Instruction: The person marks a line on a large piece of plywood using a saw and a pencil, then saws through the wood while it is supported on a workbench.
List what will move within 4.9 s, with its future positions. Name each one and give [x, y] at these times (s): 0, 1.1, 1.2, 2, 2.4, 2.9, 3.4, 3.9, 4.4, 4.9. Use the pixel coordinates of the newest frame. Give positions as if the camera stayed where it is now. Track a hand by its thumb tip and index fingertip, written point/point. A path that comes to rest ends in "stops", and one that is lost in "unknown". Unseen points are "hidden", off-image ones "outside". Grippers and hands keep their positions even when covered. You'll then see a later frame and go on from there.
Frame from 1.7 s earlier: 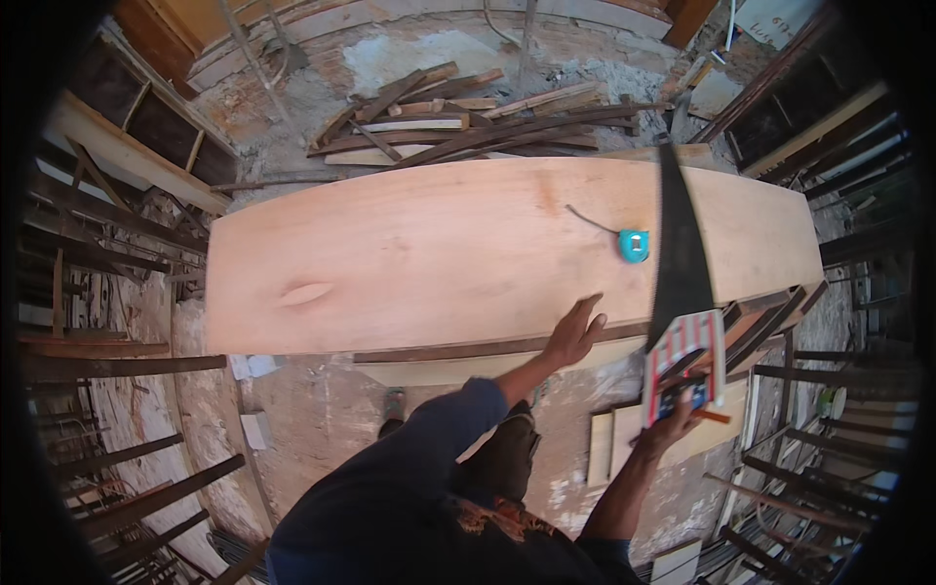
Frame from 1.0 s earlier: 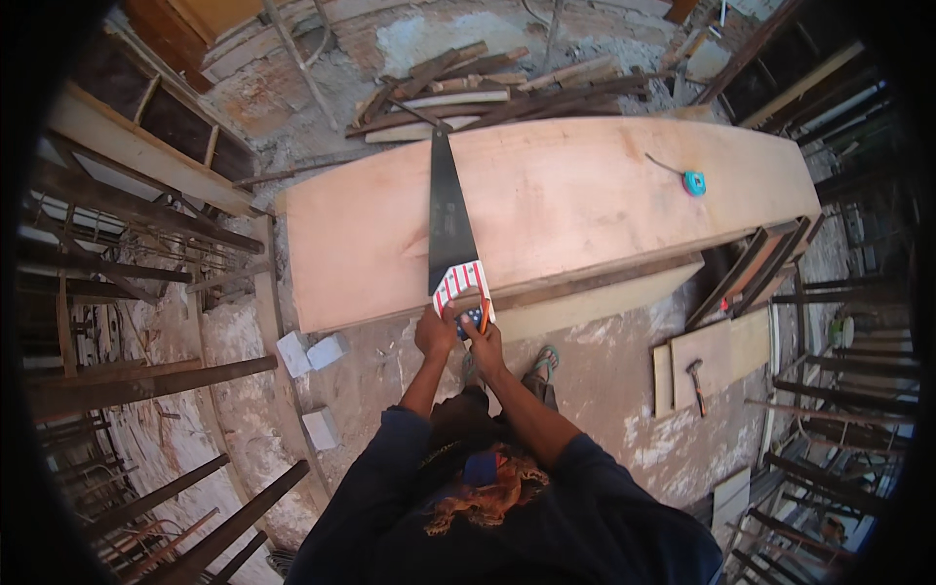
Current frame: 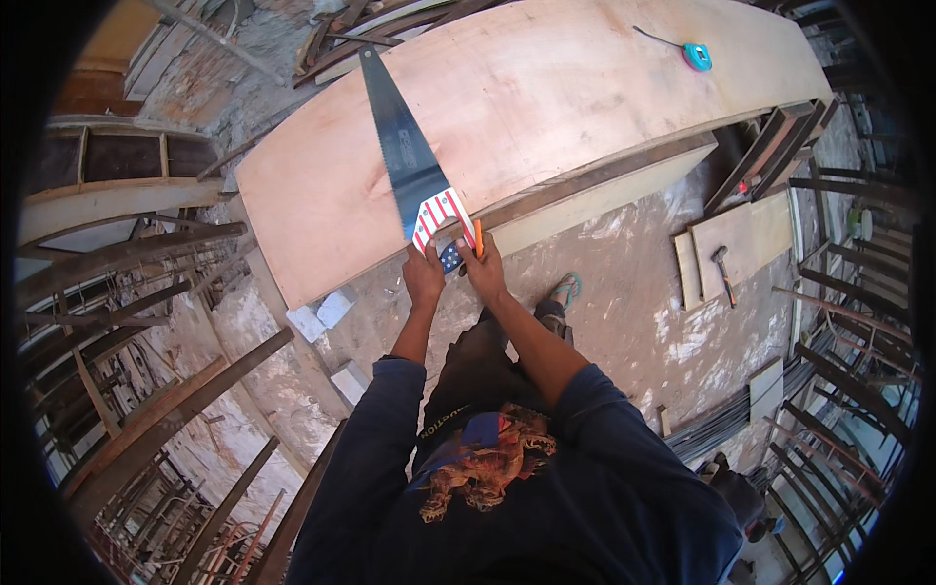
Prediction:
hand saw with stars-and-stripes handle: [417, 173] [419, 189] [418, 188] [426, 187] [426, 184] [427, 183] stops
orange carpenter pencil: [478, 238] [497, 257] [496, 256] [501, 261] [498, 260] [498, 258] [509, 260] [526, 222] [497, 226] [508, 214]
left hand: [434, 241]/[423, 247] [449, 264]/[435, 269] [452, 264]/[437, 269] [436, 244]/[417, 259] [438, 210]/[409, 176] [438, 206]/[413, 174] [439, 196]/[413, 160] stops
right hand: [459, 240]/[466, 237] [477, 261]/[479, 251] [478, 261]/[481, 251] [480, 261]/[480, 253] [481, 260]/[481, 255] [481, 259]/[479, 256] [495, 258]/[497, 255] [512, 210]/[502, 213] [499, 235]/[501, 232] [497, 231]/[502, 230]

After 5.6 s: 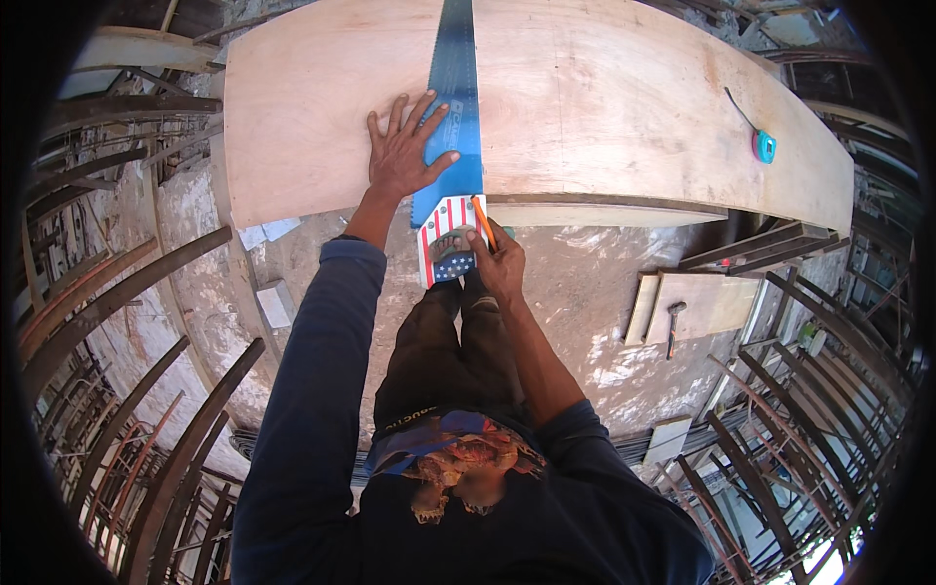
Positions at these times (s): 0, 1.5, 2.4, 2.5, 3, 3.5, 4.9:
hand saw with stars-and-stripes handle: [453, 143] hidden [461, 143] [461, 139] [465, 122] stops
orange carpenter pencil: [484, 222] [553, 207] [524, 155] [525, 128] outside outside [527, 137]
right hand: [471, 234]/[482, 218] [527, 189]/[518, 194] [494, 156]/[496, 158] [493, 131]/[496, 134] [482, 7]/[487, 9] outside [513, 152]/[525, 149]

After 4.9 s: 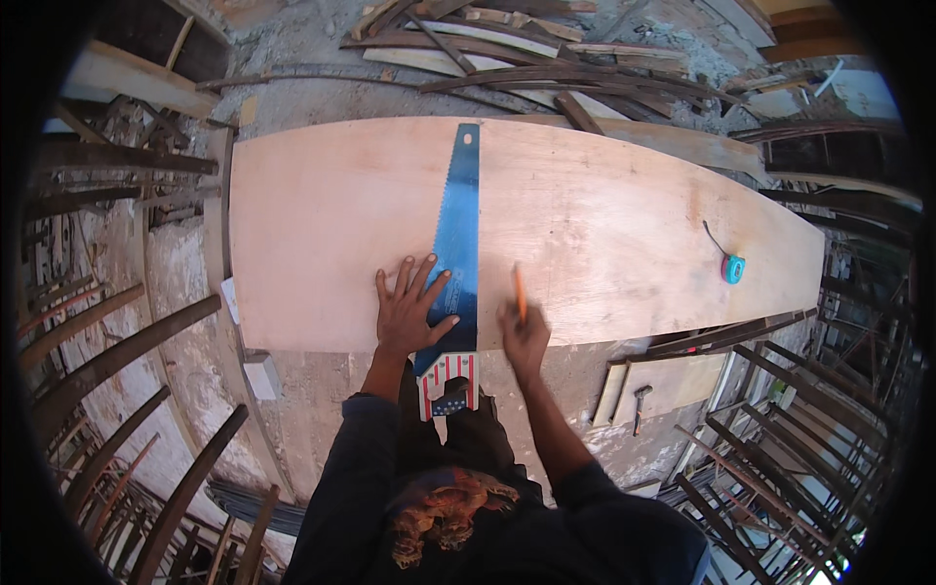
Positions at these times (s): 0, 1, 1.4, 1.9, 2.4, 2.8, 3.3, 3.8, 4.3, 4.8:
hand saw with stars-and-stripes handle: [458, 271] [648, 249] [665, 253] [671, 256] [671, 256] [671, 256] [671, 256] [671, 256] [653, 253] [653, 258]
orange carpenter pencil: [519, 292] [649, 314] [619, 245] [576, 180] [586, 185] [577, 176] [629, 202] [692, 285] [685, 289] [685, 289]
left hand: [459, 317]/[449, 273] [437, 299]/[437, 246] [368, 211]/[356, 169] [345, 194]/[316, 154] [334, 210]/[305, 160] [335, 192]/[311, 149] [338, 178]/[317, 138] [362, 337]/[335, 301] [367, 345]/[333, 321] [383, 221]/[375, 173]
right hand: [506, 308]/[516, 303] [640, 312]/[632, 326] [612, 256]/[626, 258] [571, 209]/[596, 204] [576, 214]/[604, 212] [569, 213]/[591, 206] [611, 226]/[615, 226] [662, 291]/[671, 290] [625, 300]/[613, 316] [630, 303]/[620, 322]

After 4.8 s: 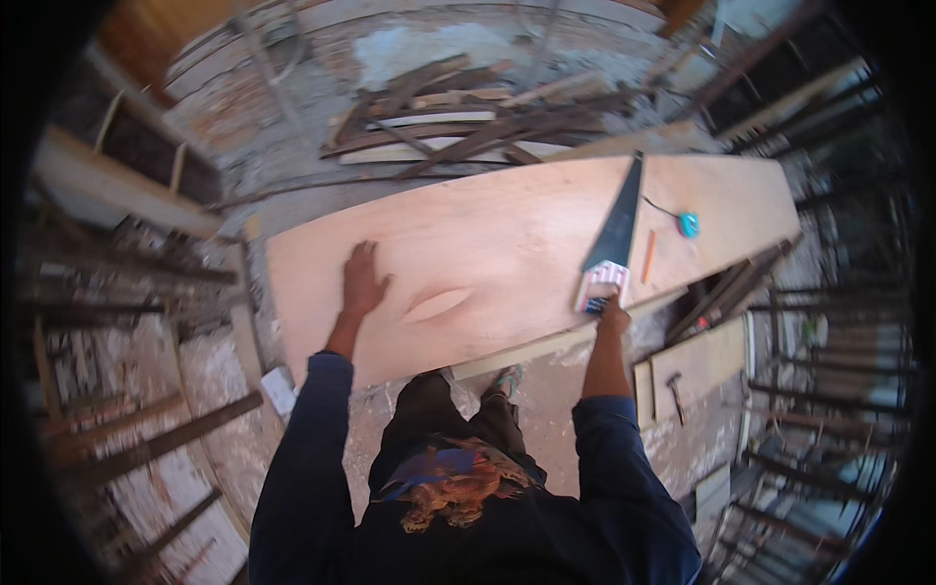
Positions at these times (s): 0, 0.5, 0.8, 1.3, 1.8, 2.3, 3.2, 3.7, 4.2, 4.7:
hand saw with stars-and-stripes handle: [613, 243] [605, 248] [546, 245] [470, 244] [466, 249] [463, 246] [478, 286] [462, 231] [477, 257] [473, 259]
left hand: [390, 279]/[375, 244] [389, 275]/[379, 242] [413, 272]/[402, 243] [435, 213]/[429, 188] [437, 211]/[434, 185] unknown
right hand: [612, 288]/[613, 310] [595, 292]/[605, 291] [547, 310]/[567, 303] [496, 313]/[509, 291] [490, 332]/[503, 304] [484, 333]/[497, 297] [497, 354]/[506, 315] [481, 294]/[485, 254] [498, 323]/[501, 288] [495, 328]/[501, 298]

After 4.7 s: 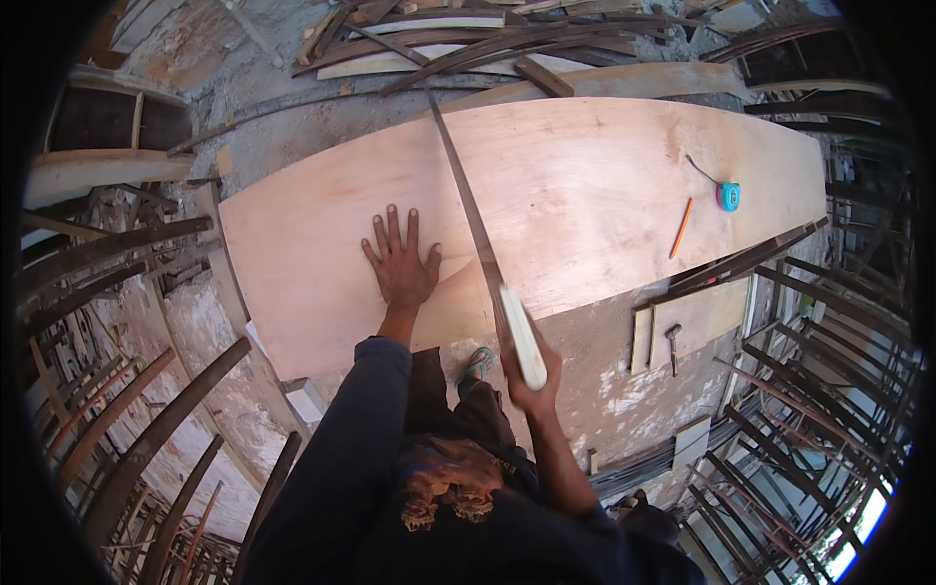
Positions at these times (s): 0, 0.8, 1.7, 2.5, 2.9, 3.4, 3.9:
hand saw with stars-and-stripes handle: [484, 249] [451, 132] [461, 96] [468, 203] [450, 88] [456, 87] [460, 93]
right hand: [504, 326]/[516, 286] [468, 214]/[479, 163] [481, 167]/[492, 127] [489, 276]/[498, 251] [474, 168]/[480, 132] [479, 177]/[484, 148] [479, 181]/[483, 151]

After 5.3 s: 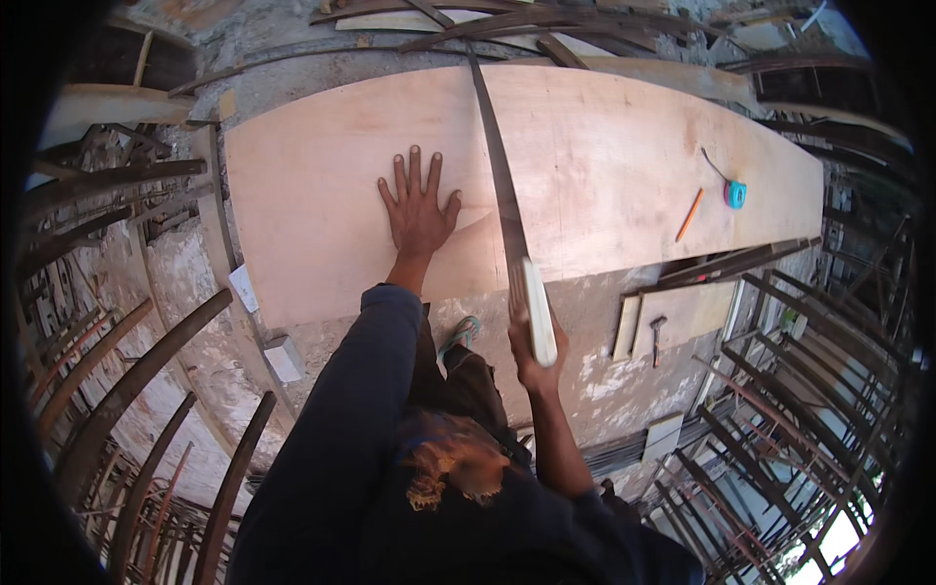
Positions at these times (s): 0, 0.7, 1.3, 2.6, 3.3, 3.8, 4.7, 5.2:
hand saw with stars-and-stripes handle: [510, 219] [497, 80] [492, 60] [483, 147] [471, 106] [473, 99] [476, 85] [457, 103]
right hand: [513, 302]/[527, 270] [499, 173]/[514, 136] [495, 143]/[510, 100] [482, 223]/[505, 177] [452, 137]/[481, 94] [438, 127]/[472, 94] [464, 130]/[498, 93] [446, 142]/[476, 96]

